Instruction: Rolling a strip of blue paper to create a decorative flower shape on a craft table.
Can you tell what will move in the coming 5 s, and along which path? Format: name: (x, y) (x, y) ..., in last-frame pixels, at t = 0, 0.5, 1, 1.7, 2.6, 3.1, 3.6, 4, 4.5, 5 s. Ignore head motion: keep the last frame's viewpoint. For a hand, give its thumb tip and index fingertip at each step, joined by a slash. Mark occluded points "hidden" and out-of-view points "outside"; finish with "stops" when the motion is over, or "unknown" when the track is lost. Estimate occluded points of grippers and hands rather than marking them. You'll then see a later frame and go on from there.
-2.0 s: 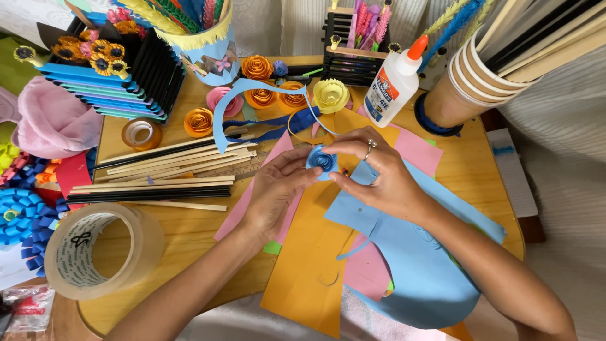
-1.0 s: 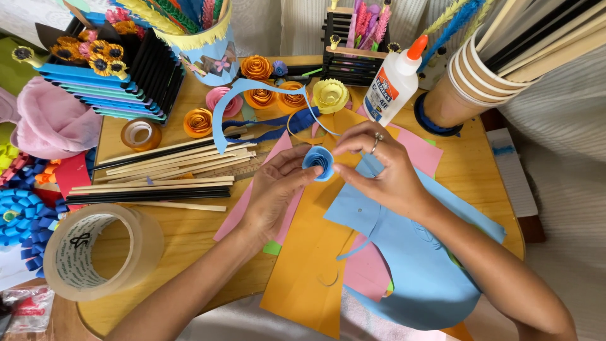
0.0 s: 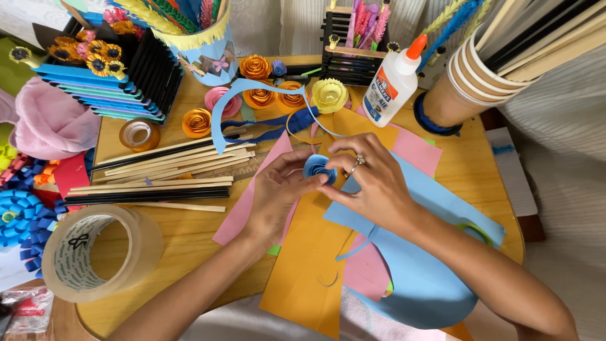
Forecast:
right hand: (323, 178)/(328, 165) (344, 162)/(321, 147) (326, 176)/(325, 163) (323, 176)/(328, 164) (334, 170)/(324, 165) (338, 165)/(329, 155) (322, 175)/(327, 175) (326, 172)/(337, 188) (346, 158)/(332, 158) (323, 178)/(321, 166)

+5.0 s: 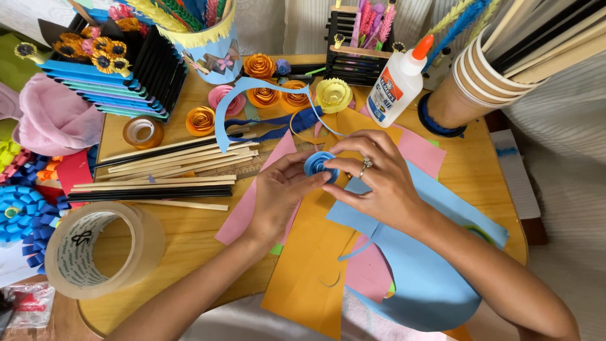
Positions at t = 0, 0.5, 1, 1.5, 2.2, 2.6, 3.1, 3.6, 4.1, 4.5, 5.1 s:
left hand: (331, 178)/(318, 152) (317, 160)/(321, 155) (315, 166)/(319, 154) (317, 168)/(318, 152) (320, 166)/(320, 153) (317, 169)/(320, 158) (323, 173)/(320, 156) (325, 172)/(325, 159) (326, 175)/(320, 155) (328, 176)/(324, 154) (327, 180)/(321, 152)
right hand: (327, 178)/(325, 165) (338, 165)/(329, 155) (336, 165)/(336, 161) (343, 164)/(329, 156) (348, 161)/(329, 160) (335, 168)/(336, 165) (345, 162)/(324, 154) (334, 173)/(333, 169) (336, 171)/(336, 171) (338, 172)/(331, 170) (336, 169)/(340, 168)

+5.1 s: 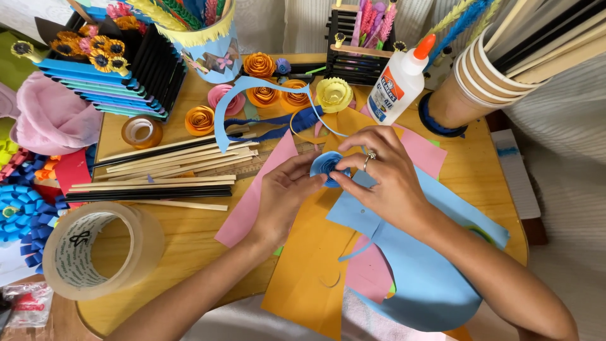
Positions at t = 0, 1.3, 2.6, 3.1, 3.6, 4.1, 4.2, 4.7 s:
light blue rolled paper flower: (328, 170) (332, 184) stops
left hand: (327, 180)/(321, 153) (328, 182)/(323, 157) (317, 191)/(327, 149) (316, 191)/(327, 150) (308, 182)/(321, 151) (310, 176)/(313, 171) (311, 175)/(313, 171) (337, 188)/(324, 157)
right hand: (336, 169)/(340, 169) (340, 181)/(330, 177) (335, 185)/(334, 182) (339, 173)/(336, 171) (344, 184)/(335, 183) (348, 171)/(346, 172) stops

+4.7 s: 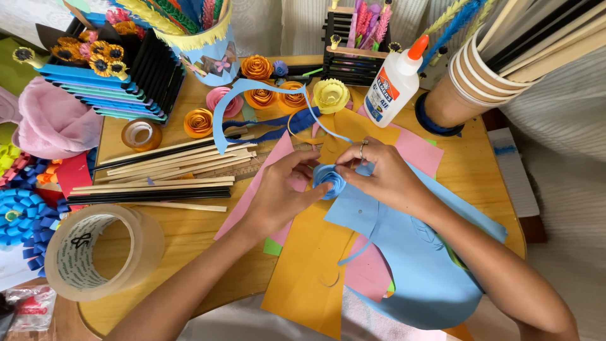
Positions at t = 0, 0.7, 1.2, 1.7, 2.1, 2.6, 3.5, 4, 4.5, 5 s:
light blue rolled paper flower: (329, 181) (322, 172) (324, 172) (325, 171) (324, 167) (324, 174) (328, 173) (333, 194) stops
left hand: (334, 187)/(321, 157) (328, 173)/(319, 149) (316, 158)/(323, 155) (330, 176)/(327, 160) (324, 167)/(323, 156) (327, 172)/(325, 158) (335, 190)/(326, 143) (328, 196)/(337, 164) (329, 195)/(338, 175) (333, 193)/(332, 185)
right hand: (343, 172)/(339, 169) (330, 168)/(326, 152) (334, 176)/(327, 145) (338, 164)/(333, 139) (331, 184)/(325, 139) (336, 168)/(325, 138) (352, 157)/(338, 128) (352, 187)/(335, 161) (348, 182)/(337, 179) (351, 179)/(341, 178)

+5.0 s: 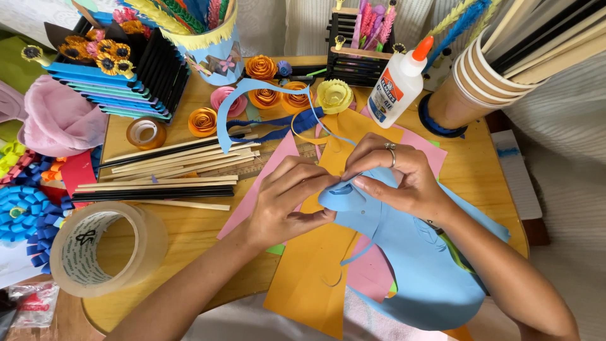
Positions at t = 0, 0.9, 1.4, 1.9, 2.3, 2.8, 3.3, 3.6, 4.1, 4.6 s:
light blue rolled paper flower: (341, 194) (328, 164) (330, 165) (331, 162) (334, 165) (330, 171) (331, 168) (331, 168) (334, 174) (338, 171)
left hand: (337, 193)/(336, 185) (334, 178)/(328, 163) (340, 176)/(333, 165) (329, 164)/(332, 167) (310, 151)/(334, 169) (311, 161)/(324, 161) (326, 164)/(330, 155) (320, 163)/(326, 156) (324, 166)/(330, 163) (327, 175)/(331, 163)
right hand: (355, 179)/(345, 178) (336, 175)/(337, 155) (336, 173)/(337, 150) (341, 166)/(335, 163) (342, 170)/(341, 163) (339, 173)/(333, 169) (348, 165)/(333, 164) (344, 167)/(337, 161) (341, 171)/(336, 165) (347, 173)/(340, 161)

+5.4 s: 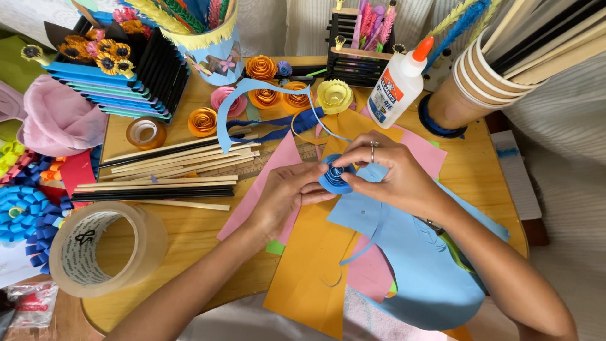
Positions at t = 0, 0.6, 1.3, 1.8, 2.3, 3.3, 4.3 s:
left hand: (326, 168)/(335, 168) (336, 178)/(334, 163) (332, 178)/(327, 160) (334, 182)/(327, 157) (329, 178)/(324, 152) (329, 182)/(319, 145) (326, 187)/(331, 154)
right hand: (347, 177)/(334, 164) (350, 165)/(329, 166) (343, 172)/(335, 169) (346, 166)/(336, 158) (349, 159)/(341, 136) (346, 161)/(337, 142) (362, 162)/(356, 135)

